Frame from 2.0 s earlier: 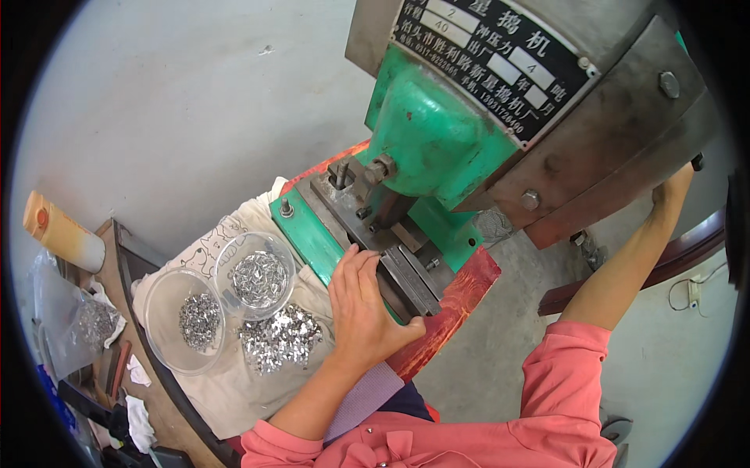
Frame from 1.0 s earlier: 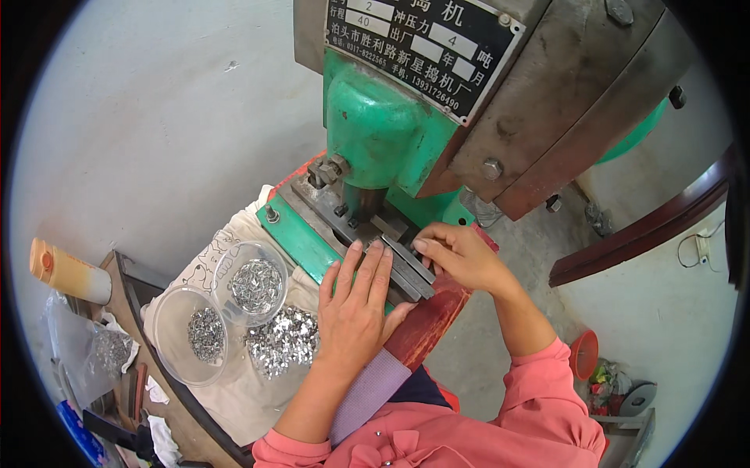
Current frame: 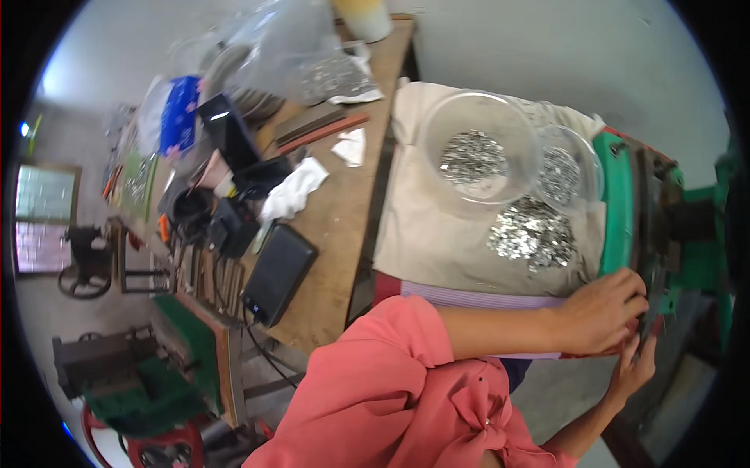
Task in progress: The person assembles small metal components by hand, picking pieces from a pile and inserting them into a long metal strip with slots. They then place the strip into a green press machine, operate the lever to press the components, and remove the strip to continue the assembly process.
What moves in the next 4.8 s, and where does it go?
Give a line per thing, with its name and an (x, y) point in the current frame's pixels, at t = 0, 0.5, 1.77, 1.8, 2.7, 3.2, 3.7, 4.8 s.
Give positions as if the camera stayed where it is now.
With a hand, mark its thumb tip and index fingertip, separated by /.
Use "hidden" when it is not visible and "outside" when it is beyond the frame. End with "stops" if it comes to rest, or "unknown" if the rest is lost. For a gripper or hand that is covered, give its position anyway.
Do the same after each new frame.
slotted dark metal strip: (643, 348) (634, 396) (544, 322) (539, 322) (474, 309) (474, 309) (474, 309) (497, 313)
thin flat metal bar: hidden hidden (539, 267) (533, 284) (489, 286) (569, 302) (569, 302) (558, 316)
left hand: (624, 334)/(640, 309) (641, 337)/(641, 315) (501, 282)/(510, 265) (498, 299)/(504, 288) (451, 289)/(454, 280) (444, 295)/(446, 285) (535, 218)/(545, 211) (461, 320)/(474, 302)
right hand: (638, 337)/(649, 323) (631, 387)/(634, 374) (558, 321)/(566, 313) (554, 323)/(562, 316) (494, 301)/(500, 297) (485, 295)/(488, 291) (580, 203)/(587, 203) (514, 338)/(534, 324)

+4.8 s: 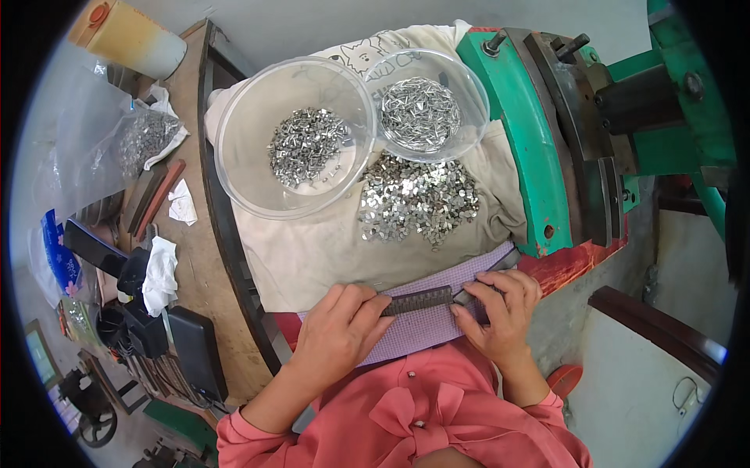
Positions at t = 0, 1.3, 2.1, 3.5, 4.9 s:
slotted dark metal strip: (416, 301) (396, 306) (396, 306) (396, 306) (402, 304)
thin flat metal bar: (492, 275) (507, 272) stops
left hand: (384, 320)/(384, 299) (345, 276)/(343, 265) (364, 267)/(359, 258) (354, 279)/(349, 274) (375, 320)/(366, 309)
right hand: (456, 308)/(470, 288) (394, 250)/(386, 239) (397, 264)/(393, 256) (400, 313)/(399, 305) (404, 257)/(399, 250)

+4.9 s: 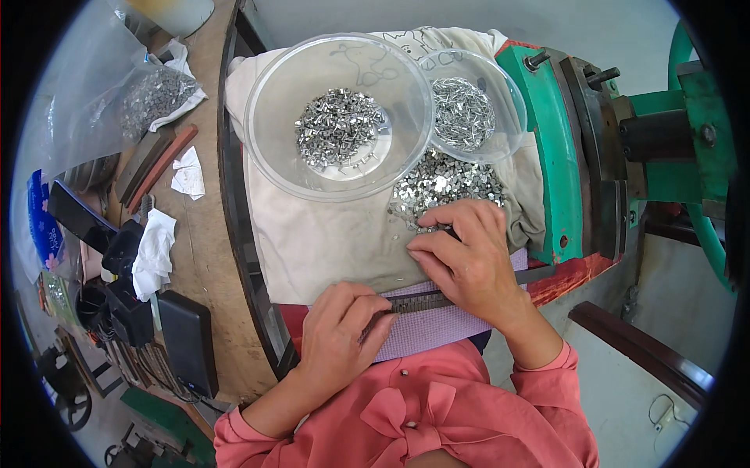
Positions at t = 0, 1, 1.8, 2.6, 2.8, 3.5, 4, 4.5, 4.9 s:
left hand: (387, 317)/(381, 306) (386, 243)/(389, 231) (392, 315)/(392, 305) (393, 318)/(389, 296) (382, 302)/(381, 281) (410, 251)/(413, 244) (385, 267)/(381, 258) (388, 262)/(388, 255) (409, 296)/(409, 291)
right hand: (424, 254)/(422, 247) (417, 260)/(423, 250) (426, 282)/(433, 276) (440, 258)/(441, 251) (440, 258)/(443, 251) (434, 301)/(437, 296) (439, 274)/(438, 263) (426, 248)/(428, 240) (439, 265)/(443, 258)

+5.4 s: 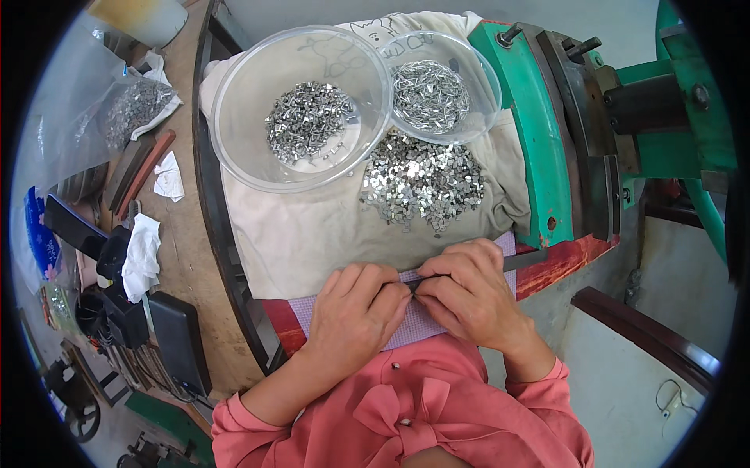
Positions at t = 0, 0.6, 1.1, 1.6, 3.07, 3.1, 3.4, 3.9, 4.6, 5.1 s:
left hand: (399, 300)/(400, 292) (386, 301)/(388, 291) (384, 301)/(389, 294) (382, 304)/(383, 294) (368, 266)/(378, 254) (367, 266)/(378, 255) (368, 261)/(368, 253) (392, 302)/(393, 292) (401, 301)/(400, 291) (361, 276)/(364, 266)
right hand: (425, 299)/(427, 290) (416, 302)/(414, 292) (428, 251)/(429, 240) (414, 236)/(423, 229) (414, 237)/(415, 231) (417, 240)/(418, 234) (433, 244)/(435, 234) (415, 241)/(419, 234) (428, 263)/(430, 253) (411, 238)/(415, 229)

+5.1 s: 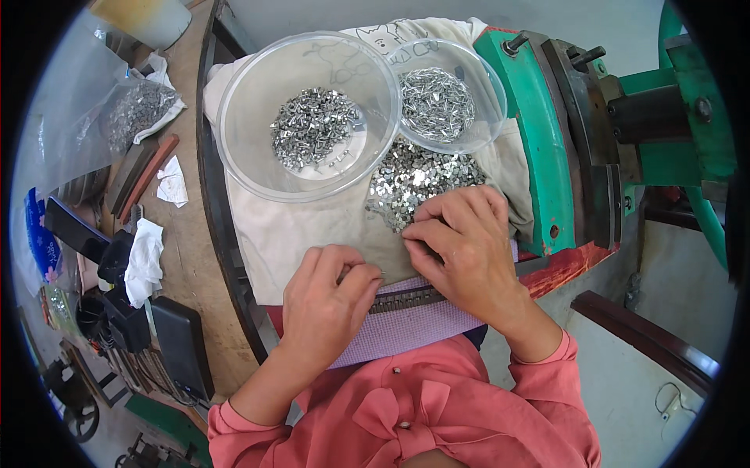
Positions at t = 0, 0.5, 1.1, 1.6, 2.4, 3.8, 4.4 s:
slotted dark metal strip: (407, 300) (407, 300) (403, 299) (416, 296) (403, 302) (405, 304) (427, 297)
left hand: (366, 282)/(370, 273) (364, 286)/(366, 278) (461, 140)/(473, 127) (391, 319)/(390, 292) (383, 239)/(389, 225) (369, 304)/(371, 294) (407, 309)/(409, 299)
right hand: (416, 245)/(420, 236) (419, 243)/(418, 234) (444, 299)/(446, 294) (436, 251)/(433, 238) (437, 270)/(440, 263) (398, 252)/(404, 246) (449, 304)/(450, 297)

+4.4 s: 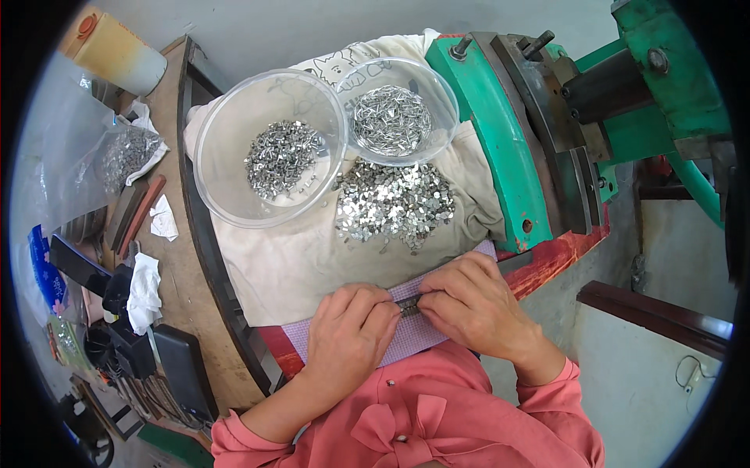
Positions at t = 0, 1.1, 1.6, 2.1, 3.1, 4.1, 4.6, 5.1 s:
slotted dark metal strip: (408, 307) (391, 312) (394, 311) (404, 307) (398, 308) (401, 306) (404, 307) (382, 315)
left hand: (391, 320)/(391, 310) (373, 327)/(371, 316) (380, 326)/(376, 314) (380, 326)/(376, 311) (382, 319)/(378, 311) (376, 324)/(376, 312) (383, 321)/(379, 314) (351, 338)/(341, 318)
right hand: (431, 312)/(430, 304) (420, 317)/(414, 307) (420, 317)/(417, 307) (437, 307)/(438, 299) (433, 312)/(424, 297) (436, 310)/(430, 300) (438, 318)/(428, 306) (433, 317)/(424, 301)

